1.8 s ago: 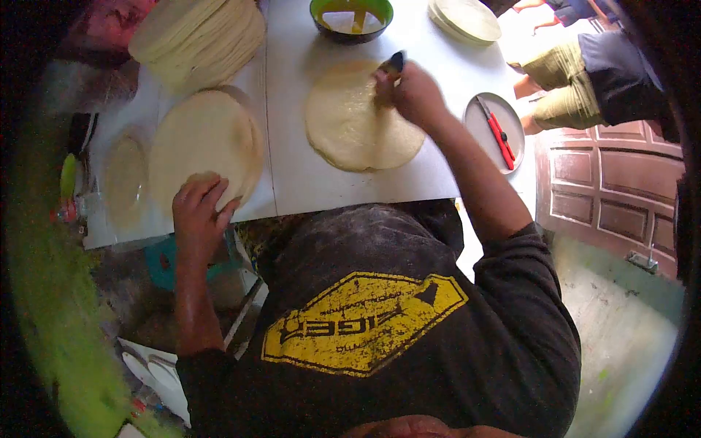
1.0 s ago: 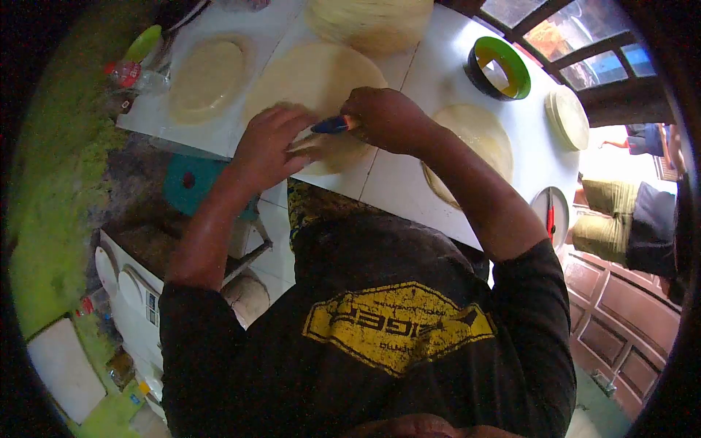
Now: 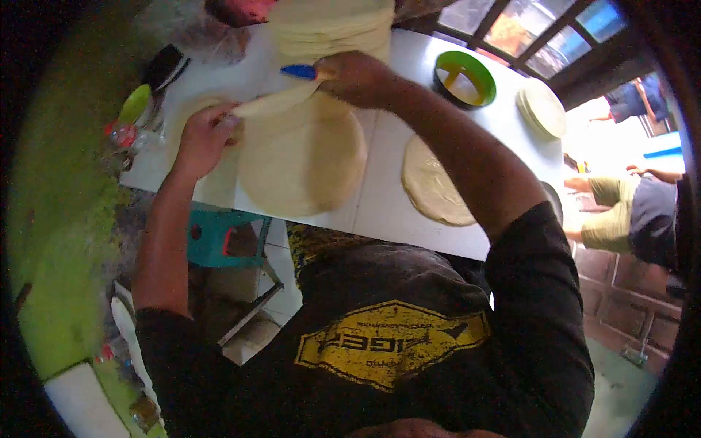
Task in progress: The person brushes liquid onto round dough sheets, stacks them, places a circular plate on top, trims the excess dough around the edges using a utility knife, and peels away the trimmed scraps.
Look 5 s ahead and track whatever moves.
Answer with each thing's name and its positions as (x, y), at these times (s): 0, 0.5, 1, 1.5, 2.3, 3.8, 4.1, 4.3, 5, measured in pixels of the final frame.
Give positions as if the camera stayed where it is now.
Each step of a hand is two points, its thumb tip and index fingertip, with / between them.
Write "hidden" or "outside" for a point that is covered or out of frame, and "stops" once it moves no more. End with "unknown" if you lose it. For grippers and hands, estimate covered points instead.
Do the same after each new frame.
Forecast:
blue-handled pastry brush: (313, 73) (433, 94) (526, 133) (482, 222) (479, 159) (479, 148) (443, 182) (383, 197) (340, 205)
round dough sheet: (283, 104) (303, 41) (472, 130) (447, 173) stops
left hand: (233, 117)/(241, 112) (225, 34)/(236, 22) (442, 134)/(445, 120) (416, 208)/(424, 199) (411, 226)/(418, 205) (300, 217)/(301, 201) stops
right hand: (320, 90)/(313, 75) (367, 14)/outside (519, 145)/(521, 137) (483, 221)/(481, 213) (479, 157)/(481, 145) (471, 146)/(472, 146) (431, 186)/(427, 171) (378, 192)/(369, 181) (350, 198)/(337, 192)

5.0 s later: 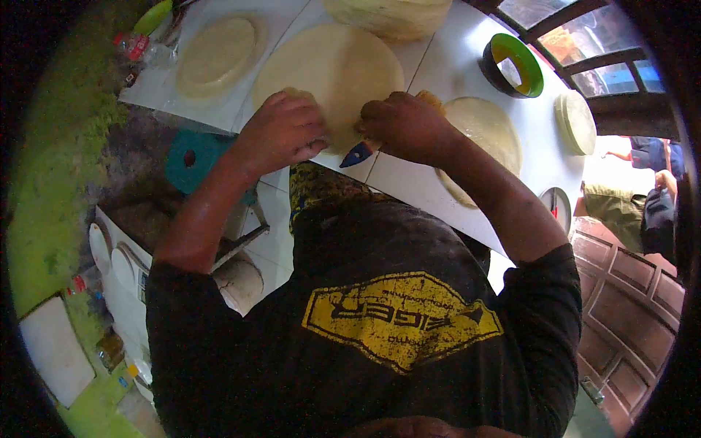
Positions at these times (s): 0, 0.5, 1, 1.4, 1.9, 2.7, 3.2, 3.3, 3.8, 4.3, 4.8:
blue-handled pastry brush: (368, 146) (364, 124) (360, 86) outside (470, 33) (593, 127) (500, 199) (501, 204) (494, 211) (533, 147) (484, 137)
round dough sheet: (328, 93) (329, 86) (325, 74) (328, 54) outside (543, 104) (484, 140) (482, 145) (476, 149) stops
left hand: (318, 146)/(324, 130) (324, 140)/(328, 126) (312, 113)/(312, 97) (279, 46)/(278, 48) outside (528, 91)/(523, 81) (451, 167)/(463, 161) (448, 173)/(461, 167) (443, 187)/(457, 176) (438, 171)/(448, 151) (425, 179)/(436, 158)
right hand: (381, 140)/(368, 130) (371, 131)/(369, 117) (370, 99)/(365, 82) (355, 19)/(355, 9) outside (580, 133)/(584, 130) (501, 199)/(502, 196) (502, 203)/(504, 200) (497, 213)/(499, 205) (524, 145)/(525, 144) (478, 140)/(479, 130)

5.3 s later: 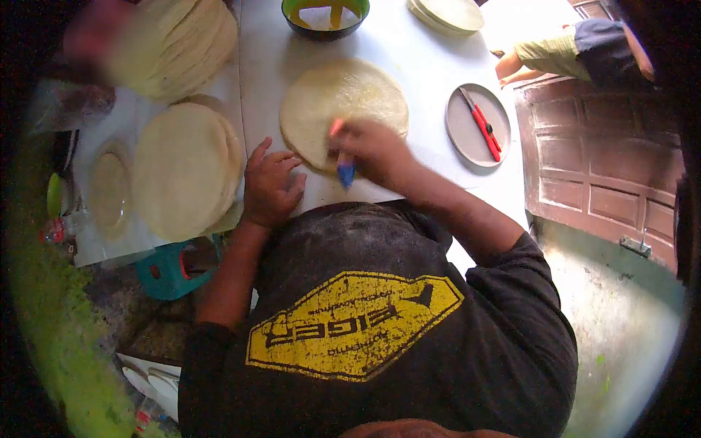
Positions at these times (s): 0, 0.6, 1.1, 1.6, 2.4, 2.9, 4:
blue-handled pastry brush: (344, 161) (346, 91) (341, 135) (245, 154) (231, 194) (226, 199) (169, 142)
round dough sheet: (183, 171) (183, 171) (183, 171) (183, 171) (179, 177) (176, 177) (165, 160)
left hand: (301, 177)/(298, 160) (216, 219)/(201, 196) (191, 241)/(180, 219) (184, 234)/(181, 221) (182, 235)/(180, 225) (180, 233)/(181, 225) (146, 214)/(140, 203)
right hand: (346, 158)/(334, 143) (339, 103)/(347, 101) (341, 135)/(346, 126) (249, 151)/(227, 152) (238, 194)/(213, 191) (227, 207)/(212, 196) (171, 158)/(169, 142)

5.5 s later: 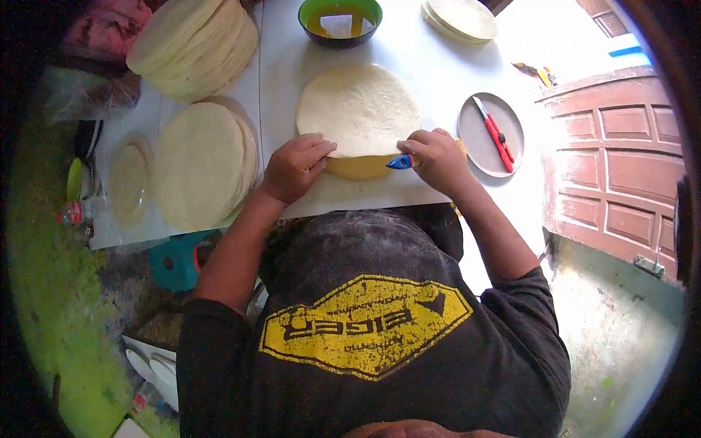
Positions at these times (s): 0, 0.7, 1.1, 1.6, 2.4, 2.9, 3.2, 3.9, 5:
blue-handled pastry brush: (413, 160) (411, 171) (393, 131) (348, 101) (323, 128) (375, 142) (330, 78) (245, 173) (175, 132)
round dough sheet: (199, 164) (199, 164) (199, 164) (199, 164) (199, 164) (199, 164) (199, 164) (195, 172) (176, 161)
left hand: (325, 160)/(332, 146) (328, 173)/(333, 159) (330, 191)/(336, 172) (323, 188)/(326, 173) (232, 197)/(221, 173) (216, 220)/(205, 201) (214, 217)/(206, 203) (210, 225)/(202, 207) (178, 210)/(170, 200)
right hand: (412, 157)/(403, 148) (411, 169)/(404, 157) (389, 131)/(382, 112) (333, 115)/(337, 112) (332, 121)/(327, 114) (373, 147)/(372, 135) (323, 96)/(318, 88) (246, 170)/(240, 165) (185, 137)/(182, 129)

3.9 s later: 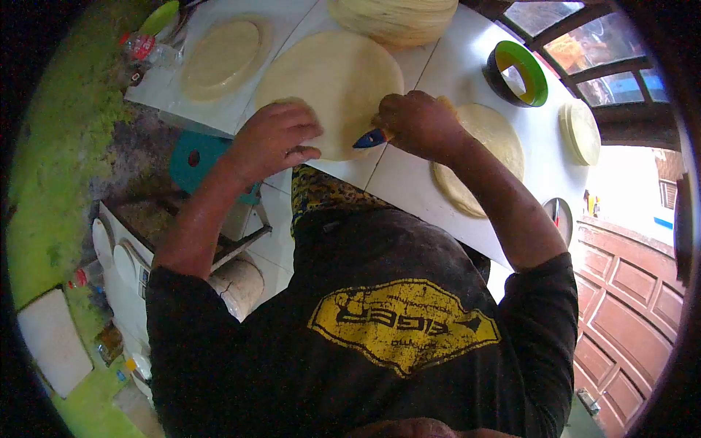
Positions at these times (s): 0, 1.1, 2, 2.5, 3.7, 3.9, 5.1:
blue-handled pastry brush: (382, 135) (355, 47) (580, 82) (514, 197) (527, 171) (524, 147) (532, 149)
round dough sheet: (330, 95) (316, 70) (485, 78) (484, 152) (482, 161) (474, 156) (475, 157)
left hand: (313, 156)/(319, 134) (282, 117)/(278, 100) (448, 10)/(442, 10) (446, 170)/(462, 163) (475, 144)/(484, 121) (483, 120)/(481, 99) (487, 111)/(480, 103)
right hand: (386, 133)/(383, 124) (363, 60)/(362, 50) (562, 88)/(566, 85) (514, 202)/(513, 192) (524, 178)/(526, 176) (519, 155)/(522, 154) (527, 157)/(529, 156)

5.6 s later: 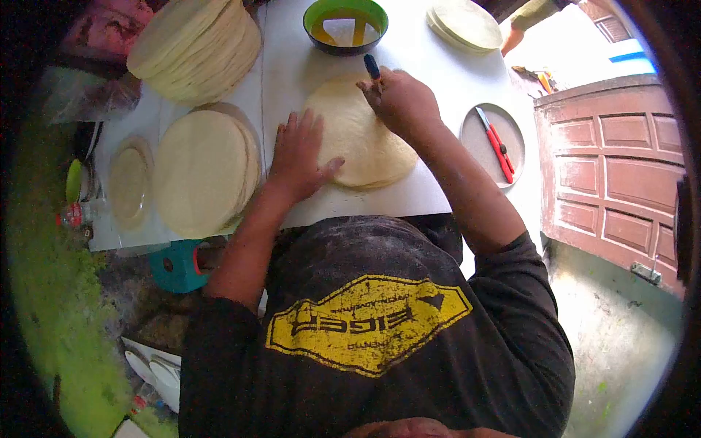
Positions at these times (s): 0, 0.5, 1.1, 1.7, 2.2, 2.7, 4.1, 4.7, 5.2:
blue-handled pastry brush: (375, 74) (389, 123) (357, 131) (306, 122) (239, 196) (235, 204) (205, 177) (243, 208) (194, 205)
left hand: (337, 160)/(322, 119) (315, 198)/(309, 171) (273, 220)/(269, 203) (216, 230)/(207, 215) (213, 233)/(207, 219) (204, 233)/(199, 221) (194, 219)/(187, 211) (191, 232)/(187, 221) (186, 218)/(183, 203)
right hand: (367, 87)/(381, 91) (377, 128)/(383, 124) (358, 142)/(350, 131) (312, 116)/(317, 110) (244, 195)/(233, 188) (244, 200)/(232, 191) (211, 192)/(210, 176) (250, 205)/(237, 198) (201, 225)/(207, 202)

